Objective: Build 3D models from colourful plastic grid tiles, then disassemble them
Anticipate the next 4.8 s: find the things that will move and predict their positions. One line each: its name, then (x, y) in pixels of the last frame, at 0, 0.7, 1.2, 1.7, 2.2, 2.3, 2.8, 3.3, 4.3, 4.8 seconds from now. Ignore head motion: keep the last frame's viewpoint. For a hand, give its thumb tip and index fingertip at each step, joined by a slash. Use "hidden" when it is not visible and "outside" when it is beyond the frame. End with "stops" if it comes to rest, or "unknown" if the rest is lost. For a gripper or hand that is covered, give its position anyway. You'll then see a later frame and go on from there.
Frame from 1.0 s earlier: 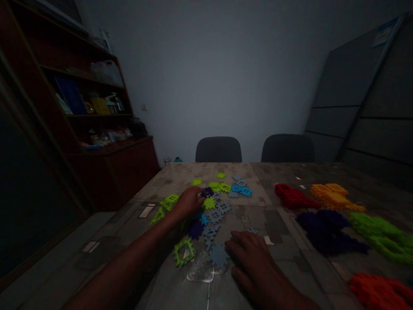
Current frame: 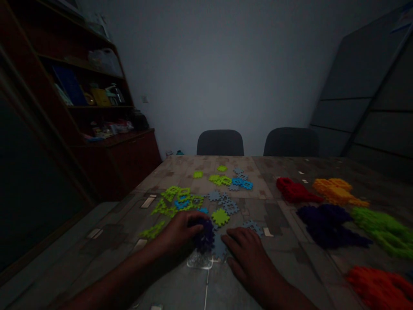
purple frame tile: (204, 212) (183, 271) (183, 271) (183, 271) (183, 271) (183, 271) (183, 274) (189, 284) (345, 243) (386, 224)
purple grid tile: hidden (207, 252) (201, 250) (201, 251) (205, 245) (191, 261) (185, 271) (190, 282) (345, 241) (387, 222)
lime green frame tile: (185, 240) (187, 239) (185, 240) (175, 219) (177, 217) (177, 217) (178, 218) hidden hidden hidden
right hand: (234, 259)/(220, 240) (223, 270)/(208, 238) (222, 262)/(204, 235) (204, 267)/(197, 236) (208, 257)/(203, 228) (198, 273)/(192, 237) (189, 288)/(183, 248) (194, 305)/(183, 255) (358, 268)/(330, 220) (395, 236)/(372, 197)

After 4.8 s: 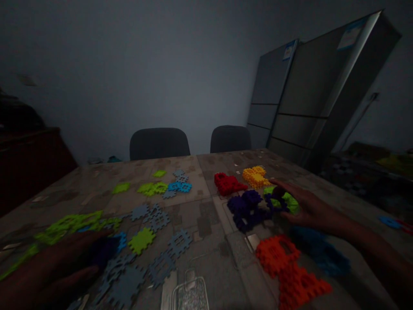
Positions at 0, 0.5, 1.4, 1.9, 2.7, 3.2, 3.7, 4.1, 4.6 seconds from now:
solid purple tile: hidden hidden (222, 202) (237, 202) hidden hidden hidden hidden hidden
purple frame tile: (276, 201) (256, 212) (253, 198) (253, 198) hidden hidden (251, 198) stops
purple grid tile: (276, 199) (255, 210) (252, 197) (253, 196) hidden hidden (250, 197) stops
right hand: (281, 208)/(269, 180) (263, 224)/(243, 196) (263, 208)/(251, 190) (271, 213)/(259, 203) (239, 196)/(229, 197) (257, 194)/(245, 195) (267, 205)/(264, 209) (264, 199)/(254, 194) (258, 205)/(238, 194)

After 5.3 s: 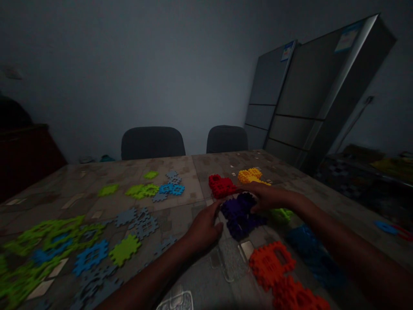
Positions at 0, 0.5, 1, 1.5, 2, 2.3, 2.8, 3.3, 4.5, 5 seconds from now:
left hand: (219, 225)/(225, 201) (216, 216)/(230, 200) (214, 228)/(222, 211) (215, 256)/(226, 242) (214, 256)/(226, 243) (211, 263)/(225, 248) (173, 275)/(187, 255) (53, 291)/(77, 272) (18, 301)/(53, 271) (76, 271)/(96, 245)
right hand: (254, 214)/(234, 193) (246, 239)/(221, 203) (263, 217)/(250, 207) (265, 227)/(259, 216) (265, 222)/(263, 218) (258, 206)/(245, 190) (252, 212)/(230, 196) (237, 202)/(224, 197) outside/(126, 295) outside/(109, 307)

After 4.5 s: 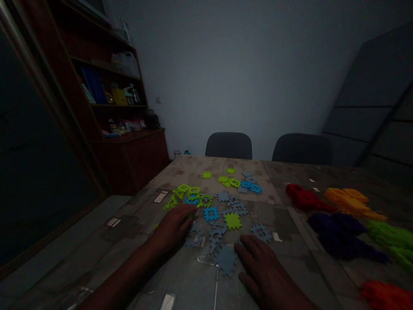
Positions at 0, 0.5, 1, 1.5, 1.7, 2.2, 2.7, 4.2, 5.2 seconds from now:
blue window grid tile: (211, 214) (211, 214) (211, 214) (211, 214) (211, 214) (211, 214) (211, 214) (211, 214) (234, 255)
blue grid tile: (192, 201) (192, 201) (192, 203) (195, 202) (194, 203) (192, 204) (197, 206) (210, 220) (213, 217)
blue grid tile: (246, 184) (246, 184) (246, 184) (246, 184) (246, 184) (243, 187) (243, 206) (254, 215) (254, 215)
blue frame tile: (255, 189) (255, 189) (255, 189) (255, 189) (255, 189) (250, 189) (247, 210) (260, 253) (260, 276)
left hand: (192, 219)/(198, 212) (206, 217)/(212, 207) (191, 209)/(193, 206) (193, 207)/(195, 206) (192, 207)/(196, 203) (189, 210)/(194, 200) (198, 211)/(201, 193) (204, 224)/(213, 211) (229, 266)/(244, 246)
right hand: (247, 275)/(234, 247) (242, 261)/(232, 247) (242, 263)/(230, 252) (245, 242)/(234, 232) (245, 208)/(241, 199) (245, 195)/(245, 188) (250, 216)/(247, 209) (274, 272)/(263, 244) (274, 297)/(257, 258)

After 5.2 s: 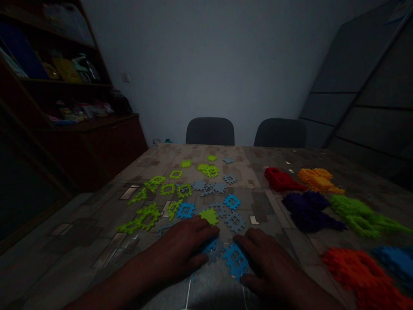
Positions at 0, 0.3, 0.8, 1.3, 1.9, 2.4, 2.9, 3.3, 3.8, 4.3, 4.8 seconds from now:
blue window grid tile: (209, 245) (206, 248) (214, 249) (223, 251) (224, 255) (243, 263) (239, 263) (239, 264) (243, 265) stops
blue grid tile: (186, 210) (186, 210) (186, 210) (186, 210) (187, 211) (187, 211) (185, 205) (216, 201) (234, 199) (233, 204) (233, 241)
blue grid tile: (232, 201) (232, 201) (232, 201) (232, 201) (232, 201) (232, 201) (232, 201) (232, 201) (235, 201) (232, 206) (232, 244)
blue frame tile: (236, 260) (239, 265) (240, 266) (240, 264) (226, 258) (243, 265) (239, 265) (239, 266) (243, 267) stops
left hand: (203, 258)/(220, 235) (199, 259)/(214, 244) (197, 230)/(209, 228) (207, 229)/(214, 224) (180, 219)/(188, 202) (183, 217)/(190, 202) (185, 212)/(189, 193) (213, 207)/(215, 185) (236, 206)/(232, 189) (233, 212)/(231, 185) (229, 256)/(234, 214)
right hand: (248, 277)/(234, 243) (243, 287)/(237, 250) (241, 291)/(238, 246) (243, 280)/(239, 249) (230, 271)/(222, 243) (262, 282)/(240, 251) (241, 293)/(235, 251) (242, 294)/(236, 247) (249, 300)/(240, 250) (259, 278)/(259, 254) (268, 258)/(266, 255)

